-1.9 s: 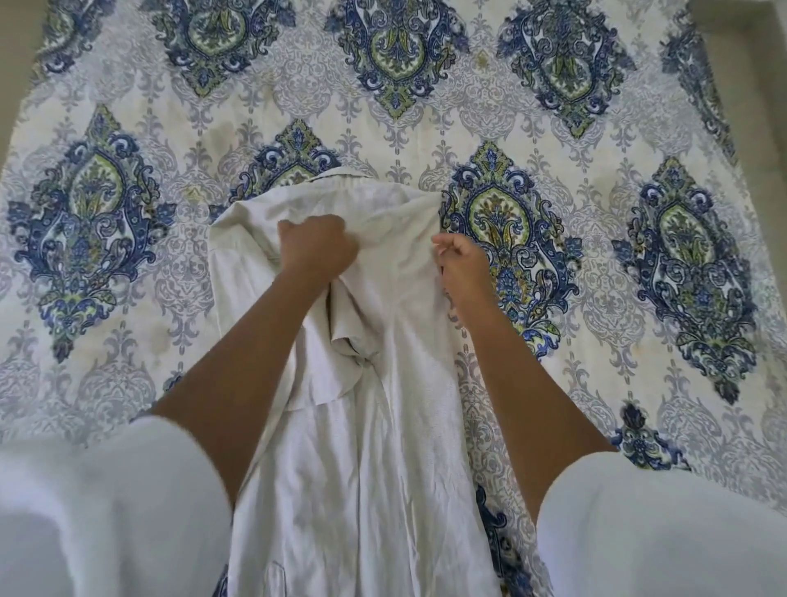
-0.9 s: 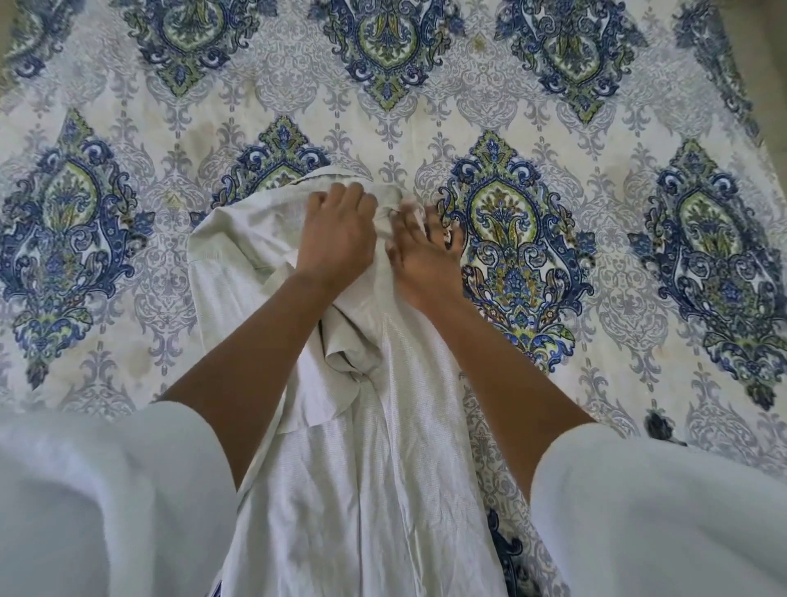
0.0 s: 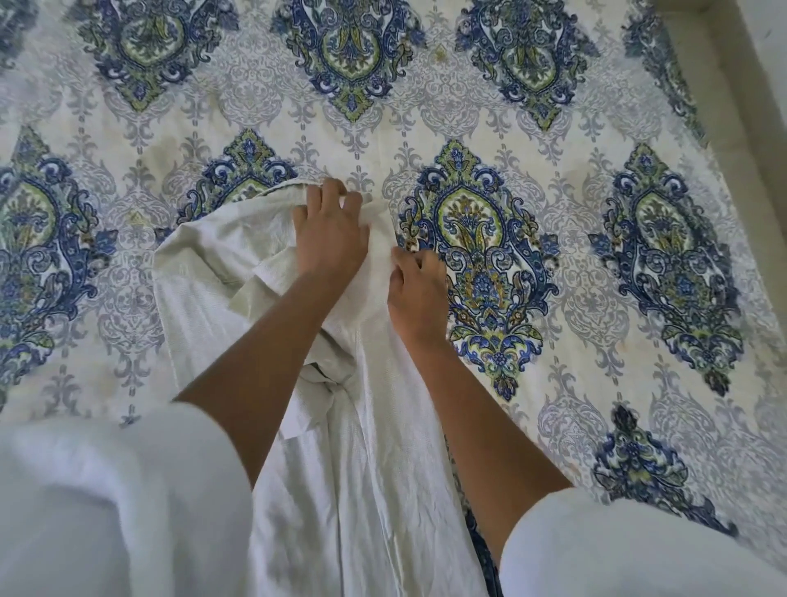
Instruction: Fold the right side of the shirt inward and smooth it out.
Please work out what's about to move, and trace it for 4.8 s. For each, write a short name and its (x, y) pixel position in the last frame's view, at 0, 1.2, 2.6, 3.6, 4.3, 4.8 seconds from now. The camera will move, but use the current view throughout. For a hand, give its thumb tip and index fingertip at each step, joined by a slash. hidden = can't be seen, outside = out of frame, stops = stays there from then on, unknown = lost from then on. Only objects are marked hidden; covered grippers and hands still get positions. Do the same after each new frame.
off-white button-up shirt: (338, 406) (294, 514) (324, 536) (293, 596) outside (342, 540)
left hand: (357, 220)/(350, 199) (125, 516)/(139, 508) outside (102, 491)/(103, 509) outside (340, 550)/(335, 562)
right hand: (398, 271)/(392, 253) (189, 501)/(200, 512) (309, 388)/(298, 352) (246, 426)/(242, 447) outside outside

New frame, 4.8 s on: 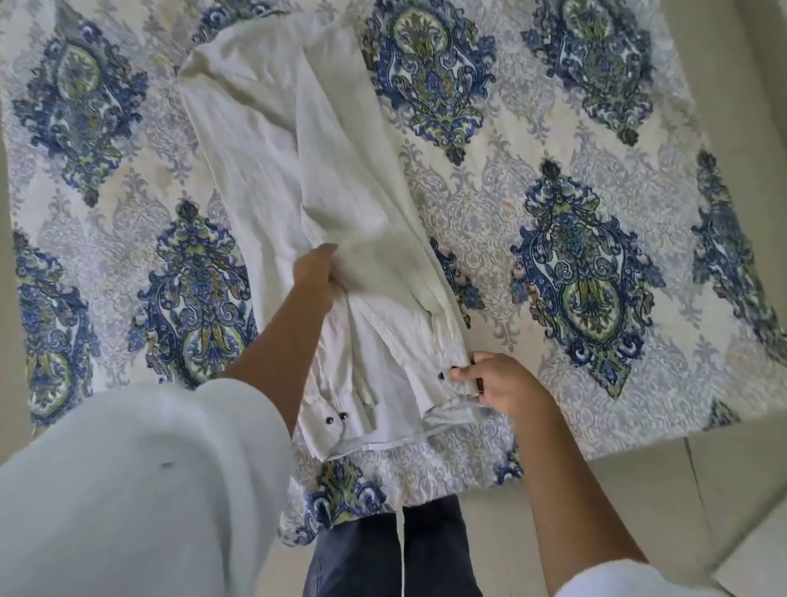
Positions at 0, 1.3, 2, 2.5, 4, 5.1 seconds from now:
off-white button-up shirt: (338, 234) (332, 224) (328, 217) (319, 204) (322, 203) (309, 196)
left hand: (340, 252)/(336, 254) (322, 202)/(327, 214) (307, 189)/(317, 195) (294, 142)/(305, 155) (264, 105)/(252, 90) (198, 69)/(198, 71)
right hand: (451, 382)/(447, 367) (357, 169)/(379, 178) (341, 91)/(354, 114) (328, 55)/(336, 74) (312, 84)/(314, 67) (232, 95)/(239, 94)

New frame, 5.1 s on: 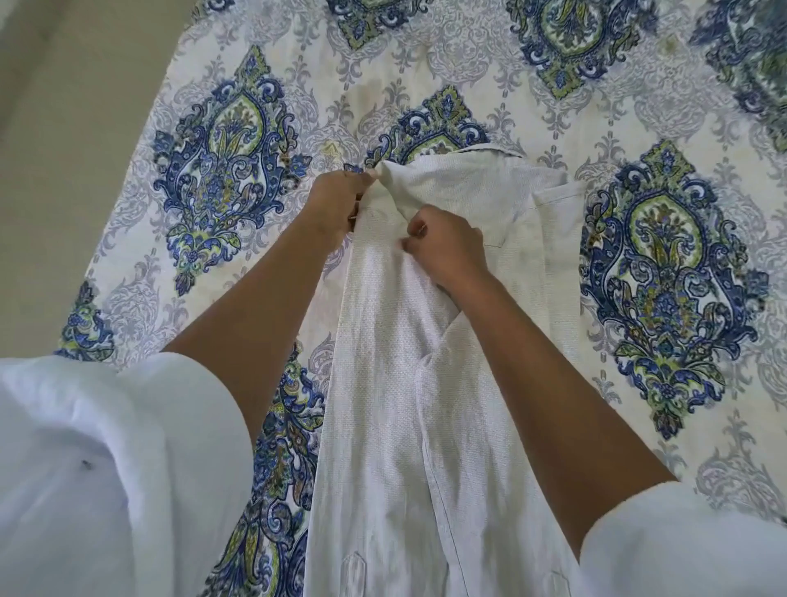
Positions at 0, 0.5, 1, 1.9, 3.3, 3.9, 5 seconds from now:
off-white button-up shirt: (443, 388) (438, 387) (445, 381) (461, 410) (461, 513) (469, 557) (466, 510)
left hand: (374, 184)/(375, 189) (379, 185)/(370, 195) (371, 163)/(360, 165) (465, 352)/(444, 315) outside/(428, 586) outside outside/(356, 568)
right hand: (402, 231)/(409, 229) (415, 254)/(424, 267) (493, 190)/(485, 178) (507, 337)/(504, 305) outside outside outside

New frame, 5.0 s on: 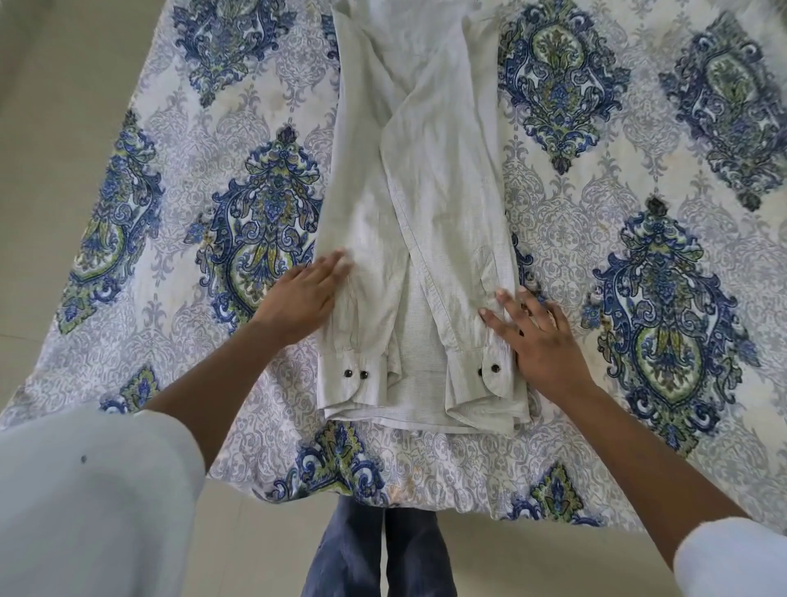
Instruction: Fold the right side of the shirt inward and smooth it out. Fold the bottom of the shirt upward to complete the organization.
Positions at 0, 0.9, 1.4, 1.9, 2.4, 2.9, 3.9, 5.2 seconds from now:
off-white button-up shirt: (418, 197) (412, 202) (413, 201) (413, 203) (413, 138) (409, 120) (412, 127) (420, 121)
left hand: (331, 292)/(347, 260) (324, 350)/(355, 320) (335, 342)/(358, 317) (349, 342)/(374, 305) (342, 205)/(355, 211) (354, 176)/(362, 184) (338, 157)/(333, 166) (442, 273)/(453, 259)
right hand: (536, 341)/(488, 309) (524, 329)/(478, 309) (521, 330)/(479, 306) (520, 317)/(468, 307) (492, 209)/(478, 214) (468, 156)/(477, 187) (484, 128)/(484, 168) (522, 229)/(515, 239)

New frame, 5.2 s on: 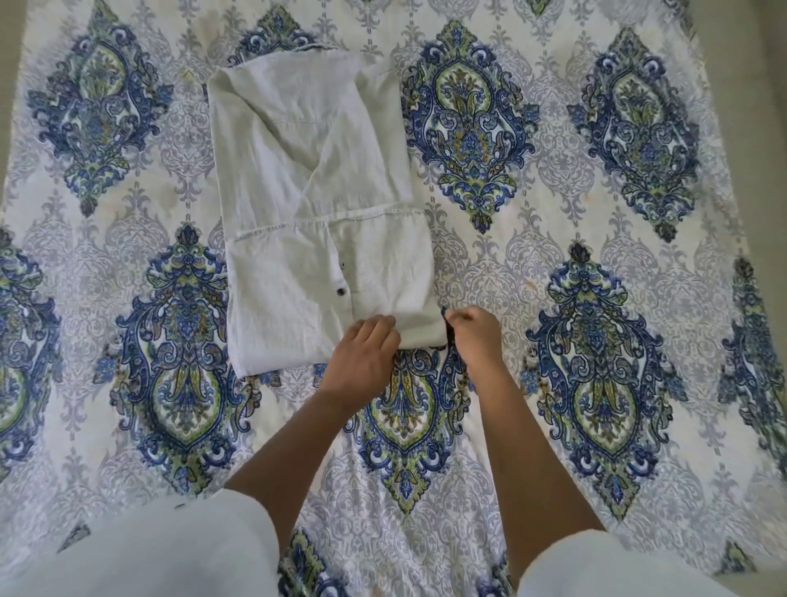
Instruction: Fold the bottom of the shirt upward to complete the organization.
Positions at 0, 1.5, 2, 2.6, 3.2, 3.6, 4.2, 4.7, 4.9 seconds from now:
off-white button-up shirt: (326, 212) (320, 214) (324, 216) (323, 213) (323, 214) (313, 119) (315, 128) (318, 132) (318, 140)
left hand: (379, 360)/(387, 344) (287, 289)/(264, 251) (217, 286)/(256, 247) (232, 269)/(271, 237) (246, 249)/(286, 242) (241, 148)/(252, 154) (227, 156)/(225, 160) (293, 115)/(270, 76) (272, 78)/(245, 55)
right hand: (450, 308)/(445, 316) (355, 261)/(361, 230) (442, 254)/(405, 216) (418, 242)/(384, 225) (420, 244)/(383, 234) (401, 146)/(397, 158) (404, 120)/(410, 139) (361, 92)/(369, 61) (356, 70)/(366, 35)

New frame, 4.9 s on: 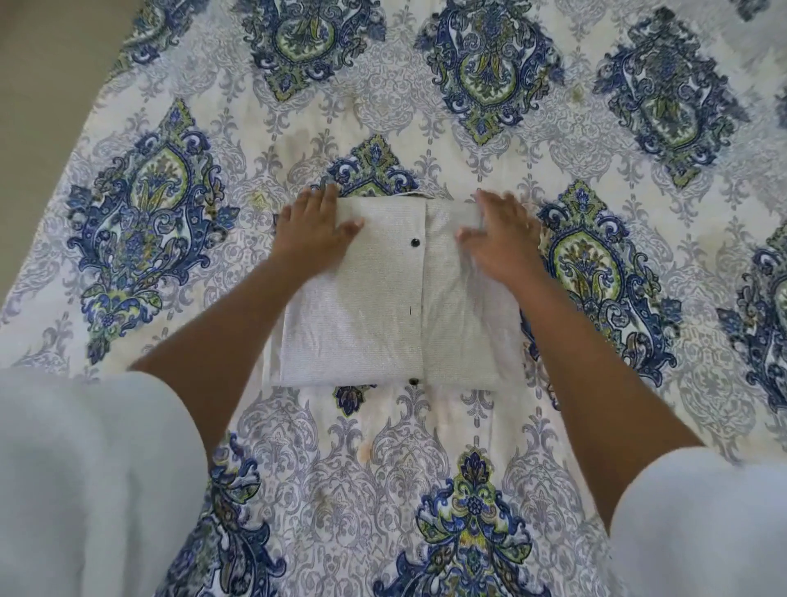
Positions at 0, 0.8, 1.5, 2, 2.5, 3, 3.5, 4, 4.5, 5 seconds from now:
off-white button-up shirt: (396, 292) (400, 297) (780, 367) (444, 518) (415, 515) (419, 523) (427, 510) (404, 528) (394, 533) (396, 520)
left hand: (358, 219)/(330, 184) (315, 261)/(314, 272) (451, 356)/(541, 355) (218, 501)/(302, 484) (321, 512)/(311, 497) (344, 459)/(310, 444) (310, 503)/(248, 506) (278, 496)/(278, 499) outside/(281, 545) (264, 437)/(262, 418)
right hand: (462, 227)/(479, 188) (469, 288)/(466, 288) (661, 428)/(625, 392) (295, 595)/(312, 548) (454, 426)/(469, 420) (437, 402)/(443, 414) (514, 385)/(530, 372) (507, 506)/(520, 453) (472, 509)/(491, 456) (504, 415)/(507, 411)

